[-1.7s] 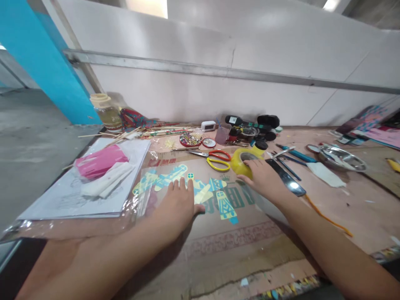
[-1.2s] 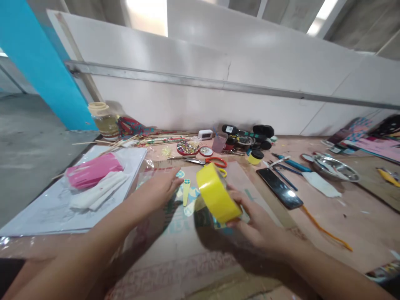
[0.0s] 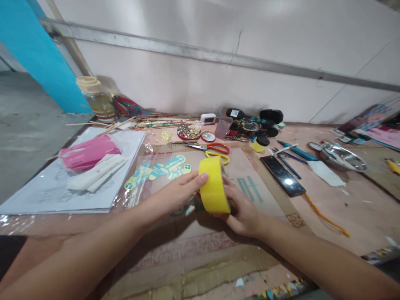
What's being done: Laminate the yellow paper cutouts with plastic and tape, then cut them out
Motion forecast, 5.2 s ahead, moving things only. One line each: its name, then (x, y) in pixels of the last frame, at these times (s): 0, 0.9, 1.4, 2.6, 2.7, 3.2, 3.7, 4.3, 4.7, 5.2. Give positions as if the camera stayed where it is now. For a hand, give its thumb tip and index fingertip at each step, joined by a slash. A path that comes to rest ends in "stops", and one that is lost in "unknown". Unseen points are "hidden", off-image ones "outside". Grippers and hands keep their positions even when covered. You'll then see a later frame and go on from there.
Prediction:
yellow tape roll: (214, 185) (211, 189) (207, 197) (222, 182) (222, 180) (220, 182) (224, 177) (225, 178) (221, 180) (223, 182)
left hand: (212, 174)/(218, 181) (207, 168)/(211, 183) (204, 166)/(209, 179) (211, 199)/(219, 193) (212, 201)/(220, 193) (206, 185)/(212, 191) (210, 187)/(211, 170) (211, 176)/(204, 174) (220, 184)/(219, 191) (219, 196)/(224, 191)
right hand: (217, 213)/(213, 197) (220, 214)/(211, 207) (221, 217)/(206, 213) (217, 205)/(221, 183) (217, 204)/(221, 183) (215, 208)/(215, 182) (220, 195)/(223, 175) (221, 199)/(224, 177) (216, 208)/(214, 189) (216, 209)/(212, 192)

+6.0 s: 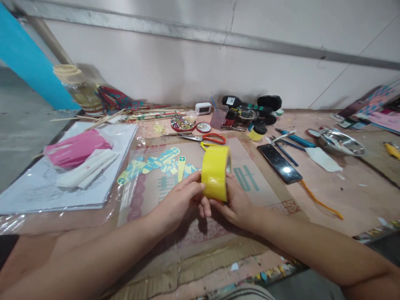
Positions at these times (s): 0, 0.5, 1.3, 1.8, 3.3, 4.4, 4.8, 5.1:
left hand: (211, 192)/(217, 181) (217, 182)/(219, 181) (202, 177)/(203, 174) (198, 185)/(207, 179) (196, 176)/(201, 176) (215, 190)/(216, 178) stops
right hand: (208, 201)/(205, 185) (210, 198)/(210, 184) (209, 198)/(209, 182) (210, 197)/(210, 179) (208, 198)/(208, 183) (205, 204)/(208, 196) stops

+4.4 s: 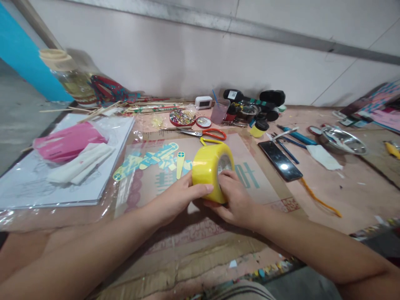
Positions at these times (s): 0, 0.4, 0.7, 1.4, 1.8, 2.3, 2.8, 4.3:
left hand: (215, 189)/(217, 175) (213, 190)/(216, 176) (212, 190)/(218, 178) (215, 180)/(215, 176) (214, 188)/(216, 173) (215, 192)/(218, 180) (213, 181)/(216, 176) (206, 202)/(221, 172)

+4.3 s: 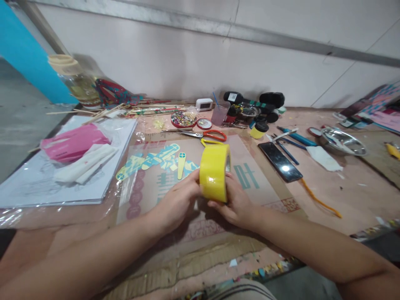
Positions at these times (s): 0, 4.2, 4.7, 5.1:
left hand: (206, 201)/(221, 172) (192, 174)/(198, 164) unknown
right hand: (208, 204)/(207, 187) (201, 202)/(207, 178) (199, 203)/(206, 179) (197, 200)/(206, 182)

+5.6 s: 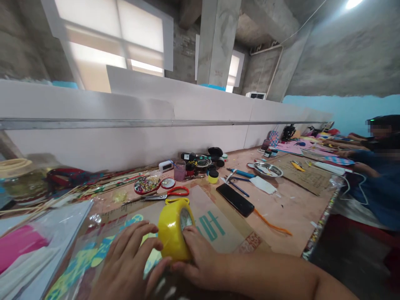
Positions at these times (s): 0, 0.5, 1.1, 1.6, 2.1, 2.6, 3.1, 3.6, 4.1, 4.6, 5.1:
yellow tape roll: (176, 229) (172, 249) (155, 280) (152, 296) outside outside outside outside outside (157, 268) outside
left hand: (158, 255)/(161, 250) (151, 248)/(153, 255) (140, 267)/(148, 267) unknown
right hand: (166, 277)/(172, 253) (169, 291)/(161, 273) outside (173, 254)/(162, 241) (140, 255)/(126, 256) (171, 280)/(169, 283) outside outside outside outside/(160, 297) outside

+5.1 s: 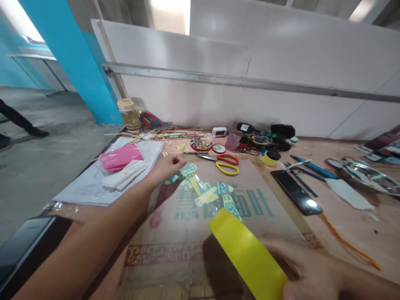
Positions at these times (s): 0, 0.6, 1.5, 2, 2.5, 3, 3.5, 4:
yellow tape roll: (248, 257) (241, 245) (238, 238) (240, 240) (239, 240) (238, 241) (236, 231) (233, 232)
left hand: (187, 161)/(181, 166) (191, 166)/(186, 171) (182, 166)/(185, 165) (202, 213)/(199, 179) (203, 224)/(206, 193) (206, 216)/(200, 184) (251, 247)/(254, 241) (254, 255)/(250, 249)
right hand: outside/(233, 278) (278, 272)/(237, 257) (269, 257)/(228, 244) (269, 250)/(232, 247) (264, 239)/(231, 243) (265, 244)/(232, 246) (255, 207)/(244, 221) (225, 168)/(217, 160)

